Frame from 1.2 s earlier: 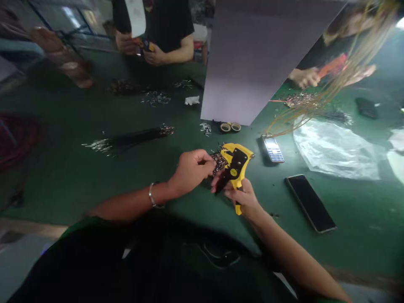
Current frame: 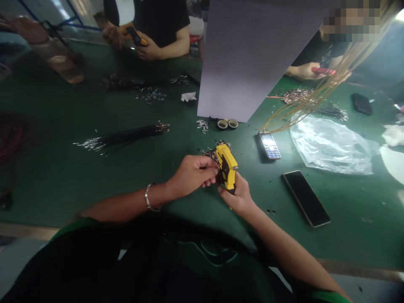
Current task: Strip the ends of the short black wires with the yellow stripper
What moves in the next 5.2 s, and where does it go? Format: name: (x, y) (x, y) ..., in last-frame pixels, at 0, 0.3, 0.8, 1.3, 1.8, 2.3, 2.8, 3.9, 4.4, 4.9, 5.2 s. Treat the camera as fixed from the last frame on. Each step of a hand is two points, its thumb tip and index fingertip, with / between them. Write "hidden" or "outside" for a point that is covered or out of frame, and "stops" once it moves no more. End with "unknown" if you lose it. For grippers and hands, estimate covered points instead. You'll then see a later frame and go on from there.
short black wire: (216, 168) hidden hidden hidden hidden (212, 161) (210, 154) stops
left hand: (217, 172)/(217, 176) (219, 172)/(216, 177) (214, 174)/(215, 177) (213, 174)/(213, 178) (211, 174)/(213, 178) (211, 163)/(213, 164) (208, 156)/(210, 156) stops
right hand: (220, 187)/(221, 182) (222, 187)/(223, 169) (220, 187)/(220, 172) (222, 186)/(222, 181) (220, 186)/(225, 185) (221, 183)/(221, 176) (216, 193)/(213, 178) (227, 198)/(216, 184) (225, 197)/(220, 187) (223, 196)/(222, 190) (217, 196)/(219, 191)

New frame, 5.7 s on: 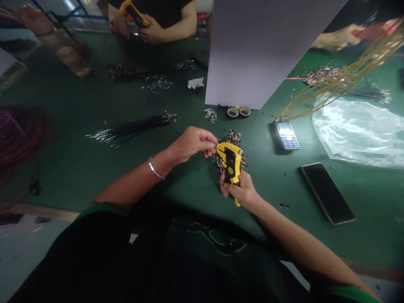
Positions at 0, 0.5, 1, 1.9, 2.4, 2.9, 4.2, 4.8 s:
yellow and black wire stripper: (232, 166) (237, 164) (243, 159) (237, 160) (241, 159) (239, 160) stops
short black wire: (217, 145) (220, 144) (220, 146) (223, 149) (226, 157) stops
left hand: (218, 147)/(218, 145) (217, 145)/(217, 144) (219, 147)/(221, 147) (220, 151)/(221, 152) (225, 160)/(225, 162) (228, 162)/(226, 163) (229, 162)/(228, 164) (227, 161)/(229, 165)
right hand: (222, 186)/(224, 180) (224, 184)/(226, 178) (230, 181)/(228, 171) (224, 185)/(223, 173) (226, 183)/(228, 179) (226, 183)/(227, 178) (225, 180)/(228, 176) (228, 179)/(228, 176)

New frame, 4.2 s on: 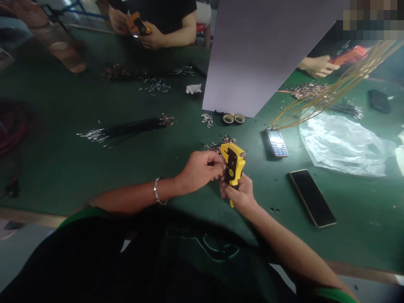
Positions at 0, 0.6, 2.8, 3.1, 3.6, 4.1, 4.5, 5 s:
yellow and black wire stripper: (232, 167) (233, 166) (246, 161) stops
short black wire: (222, 164) (220, 163) hidden (159, 124) hidden hidden hidden hidden
right hand: (220, 184)/(223, 181) (223, 183)/(223, 180) (231, 177)/(231, 168) stops

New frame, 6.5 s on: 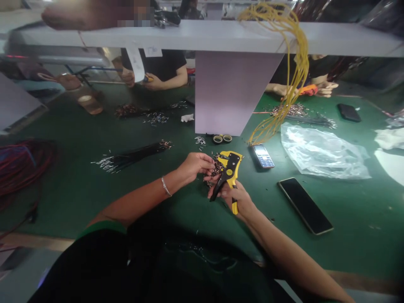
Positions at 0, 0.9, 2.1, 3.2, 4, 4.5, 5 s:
yellow and black wire stripper: (230, 172) (226, 172) (191, 163) (197, 172) (198, 169) stops
short black wire: (214, 164) hidden (225, 198) (242, 196) (241, 207) stops
left hand: (215, 167)/(213, 164) (231, 211)/(228, 171) (192, 175)/(203, 167) (188, 195)/(206, 178) (190, 191)/(204, 179) (187, 191)/(204, 173) (184, 193)/(204, 171)
right hand: (223, 195)/(215, 180) (220, 179)/(219, 174) (228, 178)/(226, 173) (233, 174)/(232, 176) (234, 176)/(234, 178) (236, 174)/(234, 177) (238, 173)/(236, 176)

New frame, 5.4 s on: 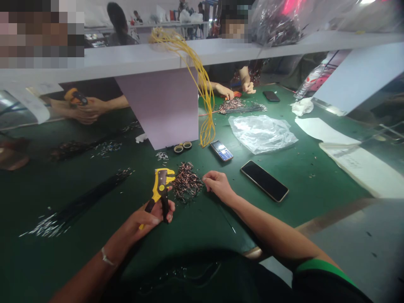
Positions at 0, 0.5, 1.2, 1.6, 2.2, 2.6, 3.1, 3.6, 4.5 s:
yellow and black wire stripper: (161, 189) (162, 190) (150, 184) (149, 183) (150, 187) (150, 184) stops
short black wire: (220, 208) (222, 205) (205, 202) (190, 218) hidden hidden hidden hidden (215, 175)
left hand: (155, 223)/(173, 192) (155, 223)/(172, 203) (147, 214)/(164, 183) (148, 212)/(163, 182) (151, 215)/(163, 185) (149, 213)/(163, 183) stops
right hand: (204, 179)/(204, 182) (205, 179)/(205, 182) (196, 200)/(196, 204) (187, 222)/(185, 228) (188, 208)/(187, 211) (190, 209)/(188, 214) (192, 197)/(190, 201) (183, 206)/(179, 210) (201, 164)/(202, 165)

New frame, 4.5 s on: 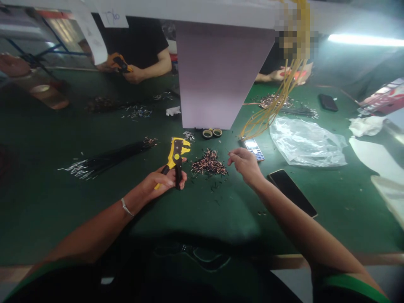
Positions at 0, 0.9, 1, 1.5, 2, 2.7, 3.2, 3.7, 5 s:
yellow and black wire stripper: (176, 158) (178, 160) (178, 159) (182, 161) (197, 157) (198, 158) (193, 154) (190, 153) (197, 160)
short black wire: (241, 171) (240, 174) (238, 175) (225, 189) (222, 188) (222, 194) (221, 200) (220, 196) (225, 169)
left hand: (170, 184)/(187, 160) (170, 186)/(187, 163) (170, 186)/(187, 163) (173, 189)/(193, 165) (186, 182)/(206, 168) (184, 183)/(204, 171) (182, 181)/(203, 165) (181, 180)/(202, 163) (188, 193)/(206, 170)
right hand: (229, 155)/(229, 156) (221, 153)/(223, 155) (220, 155)/(224, 156) (208, 163)/(212, 166) (211, 163)/(212, 165) (208, 164)/(210, 167) (204, 169)/(205, 173) (208, 167)/(211, 170) (220, 164)/(221, 171)

